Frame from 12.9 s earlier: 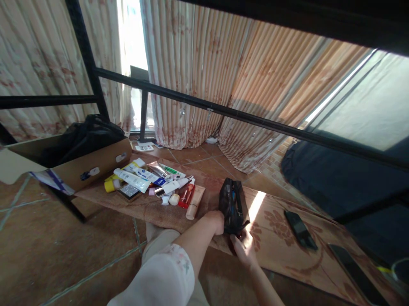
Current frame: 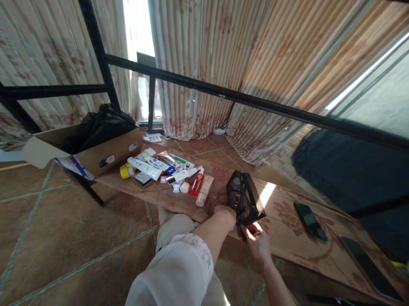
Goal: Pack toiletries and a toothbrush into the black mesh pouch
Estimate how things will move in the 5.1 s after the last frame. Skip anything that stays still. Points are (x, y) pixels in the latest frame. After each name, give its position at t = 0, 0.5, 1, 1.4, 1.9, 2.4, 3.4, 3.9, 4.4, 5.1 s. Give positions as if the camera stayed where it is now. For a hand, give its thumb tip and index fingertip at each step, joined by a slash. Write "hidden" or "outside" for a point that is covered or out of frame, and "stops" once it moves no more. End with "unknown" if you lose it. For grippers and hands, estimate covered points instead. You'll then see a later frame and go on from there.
left hand: (232, 229)/(231, 219) (243, 227)/(232, 218) (241, 226)/(233, 217) (243, 224)/(236, 211) (240, 221)/(236, 213) (249, 226)/(237, 213) (248, 217)/(241, 213) (261, 217)/(245, 210) (256, 210)/(246, 211) (260, 207)/(247, 211)

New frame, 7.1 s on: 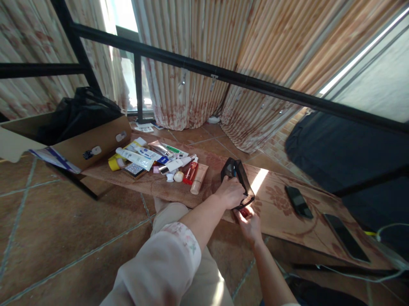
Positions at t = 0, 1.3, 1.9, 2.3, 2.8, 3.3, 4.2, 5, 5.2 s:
left hand: (246, 196)/(240, 200) (250, 198)/(249, 196) (253, 197)/(251, 199) (251, 196)/(249, 197) (246, 189)/(246, 190) (247, 188)/(241, 189) (250, 191)/(241, 191) (248, 197)/(242, 194) (247, 196)/(243, 194)
right hand: (236, 210)/(236, 208) (236, 209)/(237, 210) (236, 210)/(237, 212) (236, 209)/(237, 210) (236, 209)/(238, 215) (235, 210)/(238, 216) (235, 210)/(236, 212) stops

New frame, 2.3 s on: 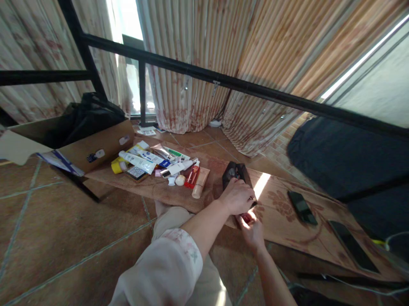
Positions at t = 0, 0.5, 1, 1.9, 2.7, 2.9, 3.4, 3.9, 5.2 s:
left hand: (253, 201)/(251, 202) (248, 194)/(248, 195) (249, 192)/(243, 194) (252, 196)/(242, 196) (250, 202)/(244, 198) stops

